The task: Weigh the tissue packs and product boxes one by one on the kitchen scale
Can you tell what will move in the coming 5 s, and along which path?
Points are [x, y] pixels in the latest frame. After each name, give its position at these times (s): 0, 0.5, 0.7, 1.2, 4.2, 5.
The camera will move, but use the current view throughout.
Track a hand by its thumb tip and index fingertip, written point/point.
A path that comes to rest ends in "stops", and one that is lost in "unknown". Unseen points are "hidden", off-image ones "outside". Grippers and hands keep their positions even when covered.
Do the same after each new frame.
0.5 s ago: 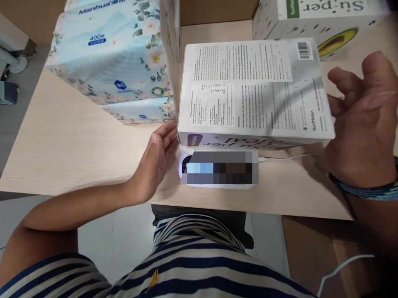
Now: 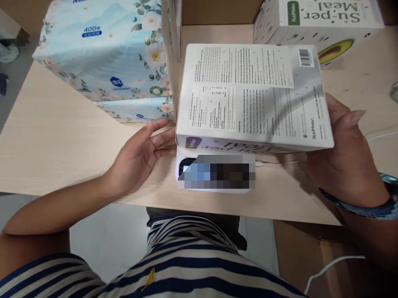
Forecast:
white Super Meal box with purple-brown label: [250, 99] [251, 100] [250, 100] [249, 99] [161, 193] [122, 160]
left hand: [152, 113]/[175, 118] [151, 117]/[174, 126] [154, 115]/[171, 126] unknown
right hand: [355, 112]/[299, 87] [332, 118]/[288, 95] [334, 115]/[286, 95] [333, 114]/[286, 96] [242, 281]/[202, 142] [167, 144]/[162, 121]

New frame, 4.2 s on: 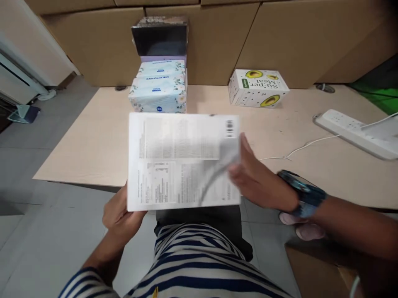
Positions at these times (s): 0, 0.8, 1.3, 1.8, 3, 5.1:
white Super Meal box with purple-brown label: [185, 161] [157, 151] stops
Super Meal box with avocado pictures: [258, 88] [258, 88] [258, 88] [325, 30] [218, 124] [154, 153]
left hand: [150, 193]/[146, 180] [114, 172]/[105, 158] unknown
right hand: [227, 174]/[206, 131] [186, 139]/[181, 131] unknown

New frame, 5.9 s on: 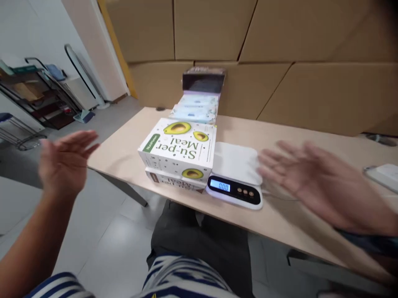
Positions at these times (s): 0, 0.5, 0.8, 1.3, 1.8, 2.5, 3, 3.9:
Super Meal box with avocado pictures: [179, 149] [179, 149] [203, 143] [256, 146] [252, 141] stops
left hand: [47, 136]/[89, 135] [106, 141]/[126, 141] [148, 154]/[170, 145] [243, 132]/[230, 141] [213, 134]/[216, 129] [221, 159]/[226, 126] [235, 149]/[220, 129] [233, 151]/[215, 129]
right hand: [301, 143]/[271, 145] [282, 151]/[277, 138] [266, 202]/[221, 147] [311, 182]/[264, 154] [336, 143]/[287, 142] [305, 154]/[283, 140] [308, 154]/[289, 136] [302, 159]/[293, 135]

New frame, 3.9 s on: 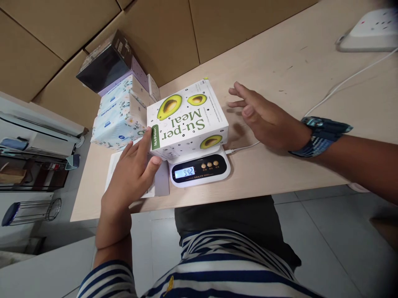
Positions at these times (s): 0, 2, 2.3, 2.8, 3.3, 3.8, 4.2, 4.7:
white Super Meal box with purple-brown label: [138, 175] [138, 175] [138, 175] [129, 183] [180, 140] [194, 132] [181, 132] [169, 133]
Super Meal box with avocado pictures: [187, 121] [235, 55] [228, 56] [229, 63] stops
left hand: [161, 157]/[150, 129] [119, 193]/[91, 150] unknown
right hand: [241, 113]/[226, 84] [230, 77]/[227, 64] [221, 72]/[223, 58] [153, 234]/[145, 158] [320, 74]/[232, 64] [378, 78]/[257, 75] [278, 91]/[234, 84] [275, 82]/[230, 89]

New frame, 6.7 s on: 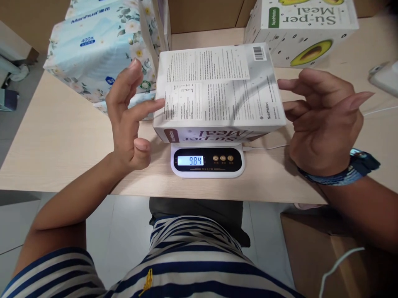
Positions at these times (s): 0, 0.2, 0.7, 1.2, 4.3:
white Super Meal box with purple-brown label: [218, 94] [218, 94] [218, 94] [218, 94] outside
left hand: [137, 163]/[165, 105] [129, 154]/[166, 103] [135, 149]/[164, 103] [134, 146]/[170, 100] [62, 102]/[25, 51]
right hand: [366, 93]/[305, 72] [372, 92]/[301, 70] [368, 100]/[304, 71] [356, 106]/[294, 70] outside

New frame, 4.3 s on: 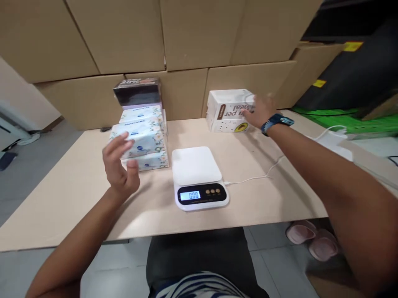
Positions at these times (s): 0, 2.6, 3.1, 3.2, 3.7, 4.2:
white Super Meal box with purple-brown label: [231, 105] [214, 129] [214, 129] hidden hidden hidden
blue floral Manhua tissue pack: [139, 139] [203, 155] stops
left hand: [133, 159]/[128, 143] [174, 189]/[186, 162] [170, 195]/[175, 160] [172, 194]/[176, 161] [169, 187]/[171, 158] [171, 182]/[172, 157]

